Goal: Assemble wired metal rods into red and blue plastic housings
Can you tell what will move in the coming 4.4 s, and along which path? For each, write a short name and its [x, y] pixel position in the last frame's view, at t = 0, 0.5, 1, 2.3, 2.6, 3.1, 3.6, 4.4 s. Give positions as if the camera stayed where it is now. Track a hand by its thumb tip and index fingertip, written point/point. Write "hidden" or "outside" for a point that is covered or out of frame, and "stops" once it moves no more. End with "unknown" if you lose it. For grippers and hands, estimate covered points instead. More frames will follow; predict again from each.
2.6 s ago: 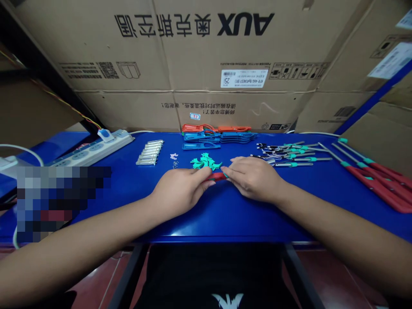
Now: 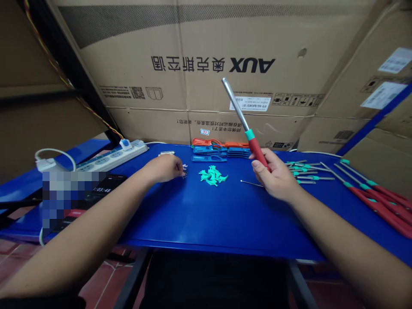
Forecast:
red lighter with metal nozzle: [254, 144] [233, 178] [209, 194] [216, 199] stops
left hand: [184, 175]/[181, 175] [182, 180]/[180, 179] [205, 179]/[203, 172] [230, 194]/[232, 185] [227, 209]/[231, 201] [226, 209]/[230, 199] [225, 209]/[229, 200] [221, 208]/[226, 201]
right hand: [252, 162]/[248, 156] [245, 190]/[236, 181] [224, 198]/[216, 189] [235, 193]/[234, 194] [244, 198]/[242, 202] [244, 201]/[239, 205] [244, 204]/[238, 206] [241, 206]/[235, 208]

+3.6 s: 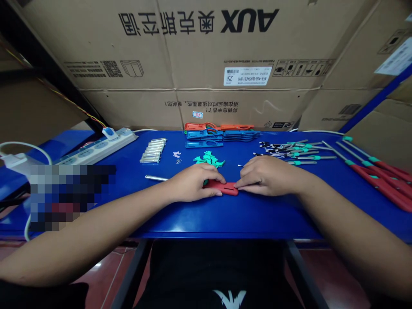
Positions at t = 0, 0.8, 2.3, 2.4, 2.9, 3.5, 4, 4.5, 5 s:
red lighter with metal nozzle: [211, 185] [208, 186] [204, 184] [205, 185] [205, 186] [205, 186] [208, 192] stops
purple-handled screwdriver: [243, 167] [243, 167] [232, 165] [233, 160] [230, 162] [228, 169] [224, 169] [230, 177] [229, 178]
left hand: [222, 195]/[226, 186] [217, 195]/[222, 187] [225, 185]/[225, 185] [224, 193]/[227, 181] [221, 195]/[225, 188] [221, 195]/[225, 188] [228, 186]/[228, 185] [228, 190]/[231, 191] [226, 190]/[229, 195]
right hand: [241, 189]/[235, 192] [238, 192]/[232, 194] [233, 170]/[229, 158] [235, 161]/[231, 151] [231, 164]/[225, 154] [228, 175]/[219, 160] [211, 162]/[234, 161] [232, 168]/[243, 170] [229, 173]/[242, 168]

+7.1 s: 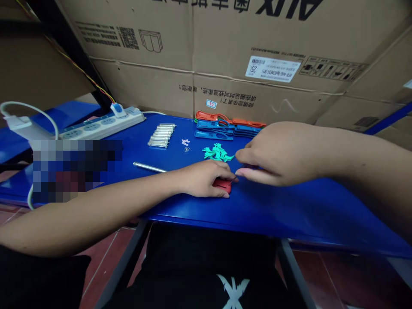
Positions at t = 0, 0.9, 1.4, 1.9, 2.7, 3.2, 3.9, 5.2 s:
red lighter with metal nozzle: [214, 182] [215, 182] [216, 181] [208, 182] [211, 167] [219, 146] [283, 148] [362, 186]
purple-handled screwdriver: [237, 175] [236, 172] [238, 172] [239, 172] hidden hidden [248, 176] [248, 176]
left hand: [229, 198]/[236, 186] [230, 197]/[234, 183] [230, 197]/[230, 186] [214, 200]/[224, 172] [204, 174]/[209, 164] [224, 215]/[218, 205] [225, 206]/[224, 204] [222, 200]/[225, 198]
right hand: [242, 172]/[256, 170] [236, 164]/[258, 164] [233, 168]/[249, 169] [246, 167]/[257, 168] [225, 186]/[221, 167] [227, 160]/[223, 148] [293, 168]/[289, 150] [358, 184]/[380, 184]

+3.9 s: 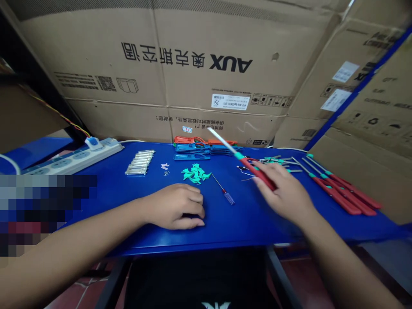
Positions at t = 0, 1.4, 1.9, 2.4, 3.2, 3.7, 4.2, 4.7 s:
red lighter with metal nozzle: [247, 163] [318, 185] hidden hidden hidden hidden hidden hidden
blue plastic housing half: [192, 157] [192, 157] [192, 157] [192, 157] [198, 155] [216, 202] [211, 204] [211, 205]
wired metal rod with green collar: [269, 176] [269, 176] [269, 176] [269, 176] [269, 176] [261, 173] [257, 168] [227, 185]
left hand: [203, 225]/[203, 223] [201, 219]/[205, 217] [200, 221]/[207, 215] [198, 222]/[209, 214] [185, 161]/[185, 163] [197, 209]/[198, 211] [203, 193]/[202, 189] [199, 207]/[209, 209]
right hand: [257, 179]/[253, 164] [314, 183]/[330, 181] [300, 177]/[297, 156] [274, 170]/[264, 154] [269, 157]/[267, 158] [261, 176]/[258, 174] [254, 175]/[259, 171] [247, 198]/[250, 192]

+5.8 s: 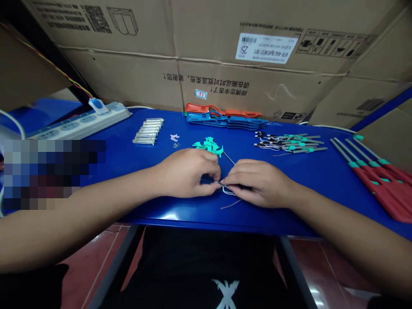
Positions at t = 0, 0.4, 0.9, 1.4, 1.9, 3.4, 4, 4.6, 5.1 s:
blue plastic housing half: [216, 186] [213, 186] [214, 188] [221, 186] [223, 189] [224, 190] [226, 190] stops
wired metal rod with green collar: [241, 187] [236, 185] [237, 187] [252, 189] [250, 190] [251, 191] [258, 188] [268, 188] [268, 188]
left hand: [219, 186]/[217, 183] [211, 182]/[217, 183] [210, 181]/[217, 183] [220, 190]/[230, 184] [218, 196]/[229, 192] [218, 198]/[224, 198] stops
right hand: [232, 187]/[223, 186] [229, 184]/[221, 186] [231, 187]/[221, 187] [242, 196]/[241, 191] [242, 195]/[235, 194] [246, 194]/[237, 200] [255, 196]/[244, 196] [257, 193]/[248, 195] [255, 188]/[248, 195]

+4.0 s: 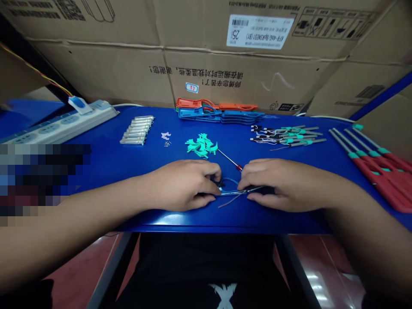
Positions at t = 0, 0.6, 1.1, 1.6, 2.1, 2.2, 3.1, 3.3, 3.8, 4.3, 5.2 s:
blue plastic housing half: [221, 189] [224, 189] [227, 188] [226, 188] [221, 186] [220, 186] [208, 181] stops
wired metal rod with green collar: [254, 188] [264, 186] [263, 186] [258, 187] [254, 188] [253, 187] [259, 181] stops
small green plastic trigger: hidden hidden hidden hidden hidden hidden hidden hidden [218, 148] [215, 137] [217, 155]
left hand: [212, 198]/[219, 198] [213, 197]/[220, 197] [213, 197]/[221, 197] [213, 198]/[220, 198] [211, 194]/[217, 197] [210, 194]/[217, 197] [206, 174]/[206, 174] [195, 146]/[195, 147] [199, 151]/[202, 148] [203, 151]/[209, 132] [220, 172]/[210, 166]
right hand: [252, 195]/[241, 196] [255, 191]/[245, 193] [252, 186]/[245, 194] [249, 190]/[245, 195] [246, 191]/[240, 194] [246, 190]/[239, 194] [238, 160]/[229, 158] [217, 159]/[217, 151] [221, 145]/[220, 147] [217, 139]/[214, 140] [220, 160]/[213, 156]

